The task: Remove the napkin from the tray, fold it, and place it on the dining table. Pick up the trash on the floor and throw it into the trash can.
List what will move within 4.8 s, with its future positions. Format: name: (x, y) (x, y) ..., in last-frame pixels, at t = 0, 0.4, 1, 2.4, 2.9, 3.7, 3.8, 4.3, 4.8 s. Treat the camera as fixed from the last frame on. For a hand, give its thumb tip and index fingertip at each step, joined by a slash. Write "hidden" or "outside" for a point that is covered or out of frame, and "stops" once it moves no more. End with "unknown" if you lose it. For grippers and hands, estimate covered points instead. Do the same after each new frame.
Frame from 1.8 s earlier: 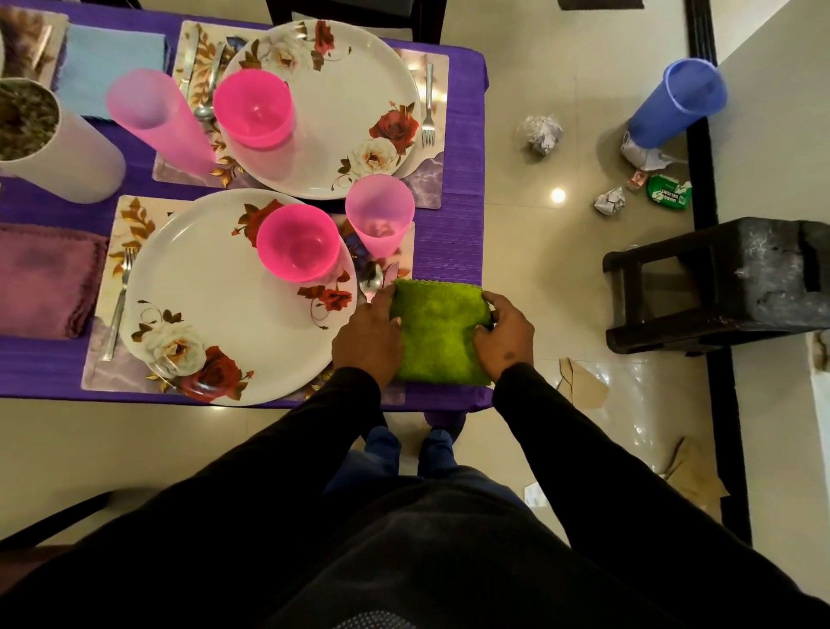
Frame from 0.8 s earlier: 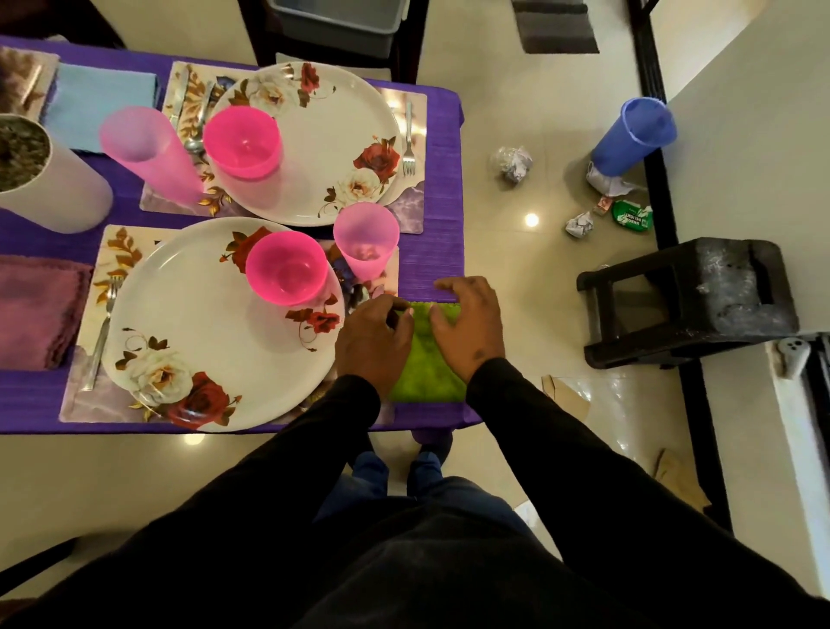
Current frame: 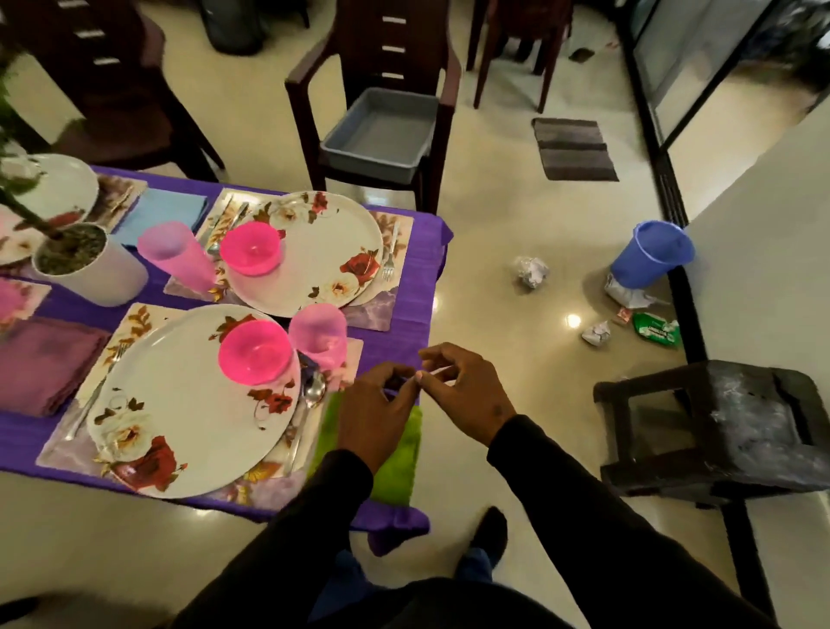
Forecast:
flat brown paper piece: (571, 529) (571, 529) (571, 529) (571, 529) (582, 538) (586, 559) (600, 571) outside outside
left hand: (417, 377)/(417, 377) (510, 375)/(516, 372) (731, 417)/(739, 417) (678, 563)/(676, 573) (602, 526)/(601, 523) (628, 576)/(622, 572) (644, 589)/(640, 588) outside outside
right hand: (418, 373)/(420, 358) (518, 372)/(513, 361) (725, 407)/(714, 401) (697, 600)/(694, 614) (607, 545)/(599, 563) (623, 569)/(618, 573) (637, 583)/(636, 589) outside outside

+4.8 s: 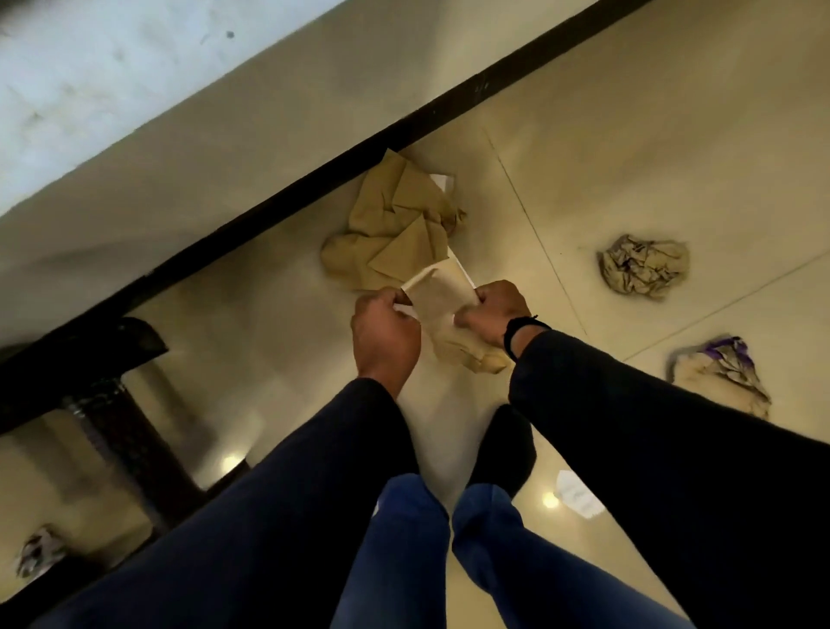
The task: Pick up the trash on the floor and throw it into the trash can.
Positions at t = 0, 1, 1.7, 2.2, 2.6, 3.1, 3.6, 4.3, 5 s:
flat brown paper piece: (447, 311) (431, 324) (462, 407) hidden hidden hidden hidden hidden hidden
large torn brown paper bag: (393, 223) (396, 221) (264, 332) hidden hidden hidden hidden hidden hidden
white printed label card: (459, 270) hidden (375, 325) hidden hidden hidden hidden hidden hidden
left hand: (394, 321)/(411, 304) (379, 275)/(379, 239) (317, 495)/(259, 428) unknown
right hand: (453, 321)/(462, 318) (418, 309)/(442, 300) (465, 455)/(466, 429) unknown

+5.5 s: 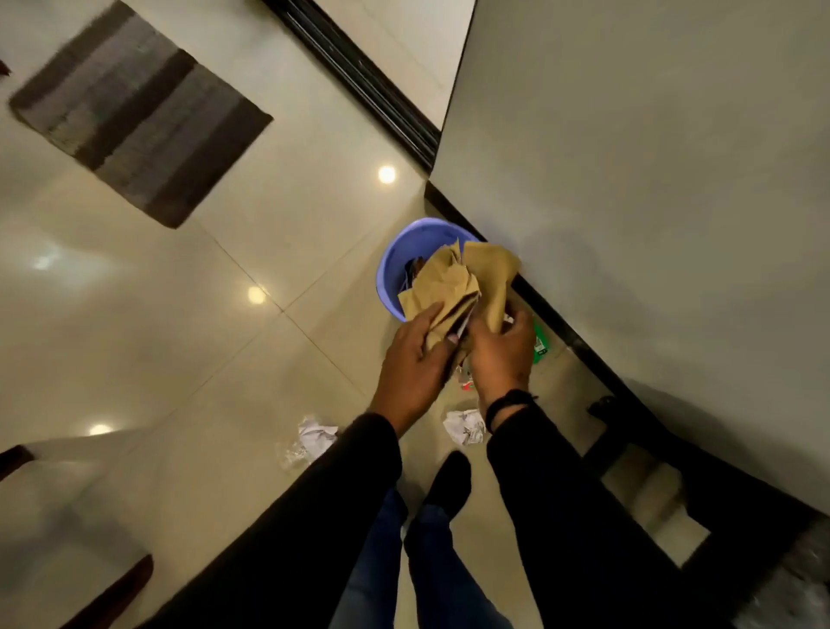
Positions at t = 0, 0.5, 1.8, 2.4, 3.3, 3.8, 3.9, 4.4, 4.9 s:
flat brown paper piece: (493, 275) (446, 275) (458, 299) stops
large torn brown paper bag: (438, 291) (419, 268) (427, 289) (427, 289) (427, 289) (427, 289) (427, 289) (427, 289) hidden
crumpled white paper with clear plastic: (311, 442) hidden (310, 446) (340, 426) (427, 424) (431, 365) (434, 358) (424, 378) (395, 454)
crumpled white paper: (464, 425) (464, 425) (464, 425) (464, 425) (464, 428) (471, 377) (469, 368) (473, 369) (545, 412)
white printed paper sheet: (461, 344) (461, 344) (461, 344) (461, 344) (461, 344) (461, 344) (478, 335) (484, 346) (506, 327)
left hand: (454, 333)/(445, 305) (434, 292)/(433, 289) (325, 460)/(294, 461) (350, 444)/(342, 437) (423, 435)/(422, 423) (434, 379)/(431, 372) (436, 370)/(431, 366) (427, 394)/(424, 388) (411, 523)/(414, 464)
right hand: (472, 313)/(489, 299) (445, 299)/(450, 295) (331, 449)/(343, 427) (346, 438)/(355, 417) (462, 425)/(466, 427) (461, 366)/(470, 366) (462, 356)/(469, 350) (460, 369)/(467, 367) (488, 393)/(512, 380)

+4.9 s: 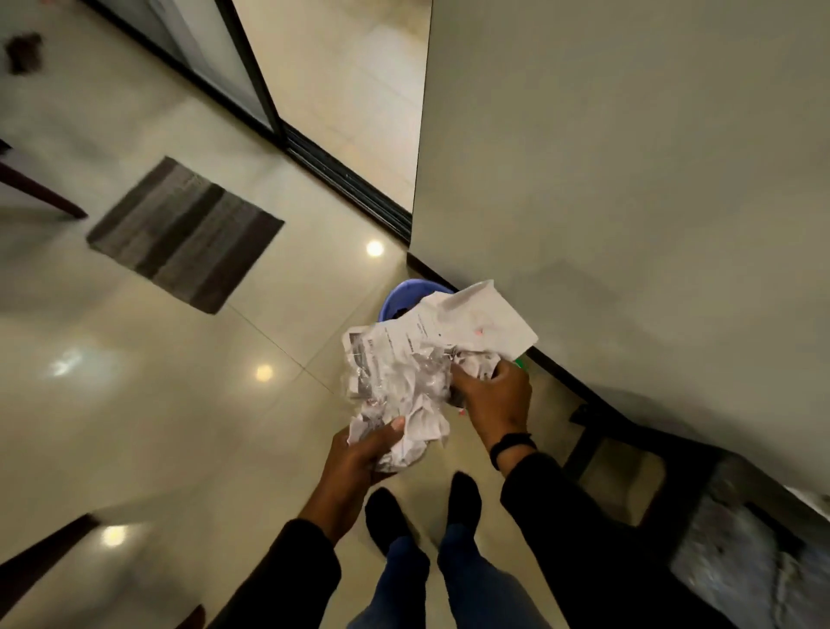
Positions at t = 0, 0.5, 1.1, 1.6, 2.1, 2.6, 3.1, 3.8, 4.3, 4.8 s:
crumpled white paper with clear plastic: (399, 409) (353, 335) (395, 287) (387, 291) (409, 310) (408, 319) (414, 330) stops
crumpled white paper: (476, 364) (492, 355) (473, 292) (436, 302) hidden hidden hidden hidden hidden hidden
white printed paper sheet: (454, 327) (468, 328) (463, 322) (432, 304) (436, 317) (438, 330) stops
small red and white packet: (464, 404) (464, 404) (464, 404) (464, 404) (464, 404) (464, 404) (464, 404) (464, 404) (471, 403) (476, 387)
left hand: (410, 427)/(410, 407) (371, 360)/(376, 337) (423, 302)/(428, 301) (405, 302)/(403, 299) (420, 324)/(415, 331) (407, 325)/(403, 327) (435, 362)/(432, 363) (481, 388)/(454, 380) (474, 394)/(454, 390) (490, 392)/(469, 386)
right hand: (447, 363)/(459, 355) (472, 362)/(463, 347) (461, 302)/(473, 309) (426, 307)/(432, 298) (431, 311)/(451, 304) (414, 322)/(424, 320) (454, 335)/(466, 330) (479, 395)/(483, 399) (497, 428)/(494, 427) (494, 408)/(494, 405)

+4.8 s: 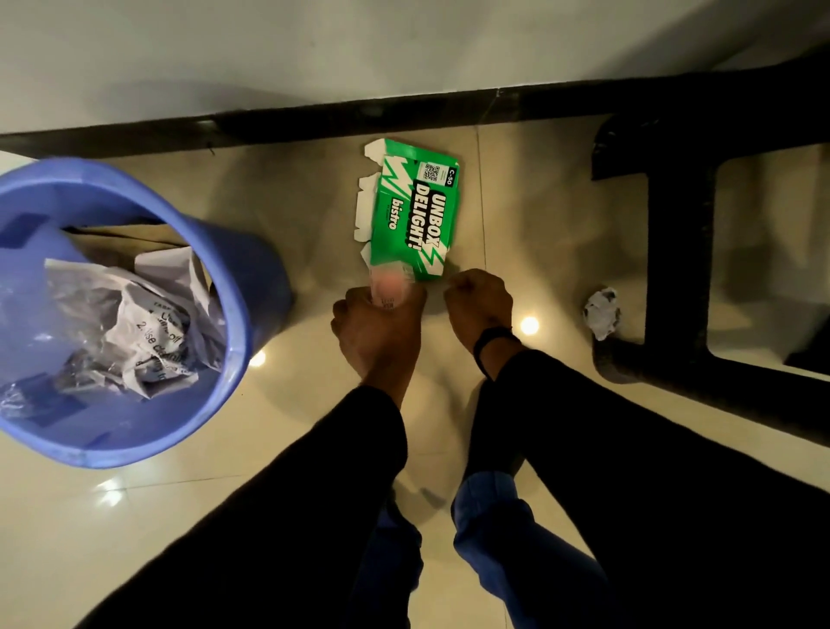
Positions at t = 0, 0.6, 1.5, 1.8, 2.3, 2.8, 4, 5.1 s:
small red and white packet: (390, 284) (418, 226) (481, 302) (469, 282) (449, 291) (392, 351) hidden hidden
flattened green carton: (411, 210) (434, 223) (487, 297) (474, 276) (455, 282) (403, 314) hidden hidden
small white paper ball: (602, 313) (602, 313) hidden hidden (557, 277) (446, 280) hidden hidden
left hand: (418, 278)/(379, 292) (426, 222)/(419, 232) (485, 308)/(476, 304) (478, 288)/(467, 285) (457, 295)/(449, 289) (407, 364)/(396, 354) unknown
right hand: (453, 289)/(449, 280) (444, 262)/(442, 239) (562, 309)/(599, 263) (572, 298)/(591, 276) (549, 290)/(565, 274) (447, 260)/(446, 285) unknown

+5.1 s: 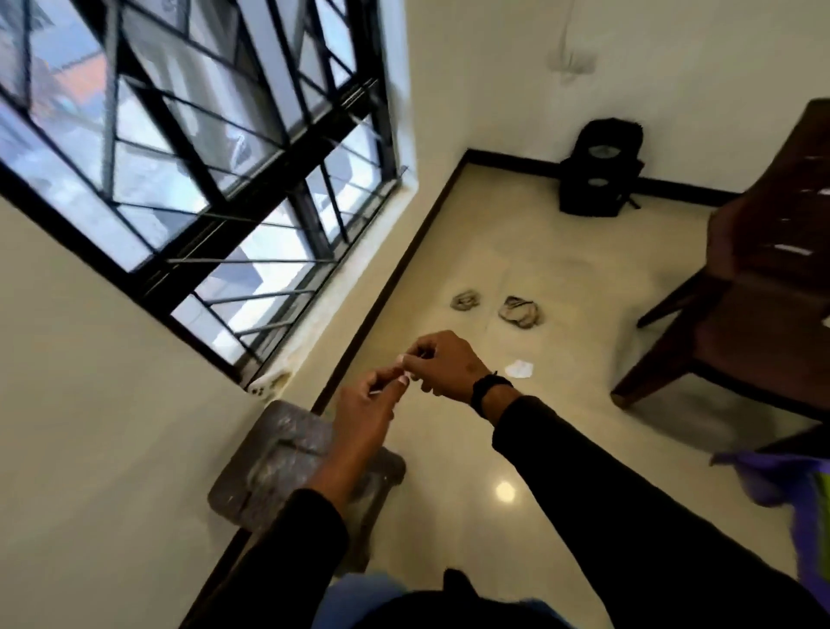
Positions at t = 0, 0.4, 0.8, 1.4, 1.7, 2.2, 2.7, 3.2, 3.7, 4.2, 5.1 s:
small white paper scrap: (519, 370) (519, 370) (519, 370) (519, 370) (519, 370) (521, 368) (515, 321) (509, 321) (484, 247) (443, 305) outside
crumpled brown paper ball: (466, 300) (466, 300) (466, 300) (466, 300) (466, 300) (466, 300) (466, 300) (473, 300) (471, 242) (403, 183) outside
crumpled brown and purple paper bag: (520, 311) (520, 311) (520, 311) (520, 311) (520, 311) (520, 311) (520, 311) (512, 311) (480, 236) (405, 170) outside
left hand: (401, 373)/(406, 370) (469, 292)/(472, 288) (516, 244)/(517, 246) (534, 245)/(534, 246) (529, 291)/(531, 294) (516, 353)/(513, 357) (506, 309)/(504, 313) (481, 304)/(468, 297) (476, 234)/(467, 239) (415, 152)/(377, 186) outside
right hand: (401, 357)/(405, 369) (472, 285)/(476, 294) (524, 246)/(527, 252) (553, 250)/(552, 250) (534, 300)/(538, 301) (517, 365)/(533, 364) (519, 320)/(520, 320) (514, 316)/(516, 316) (480, 249)/(486, 243) (409, 168)/(401, 180) outside

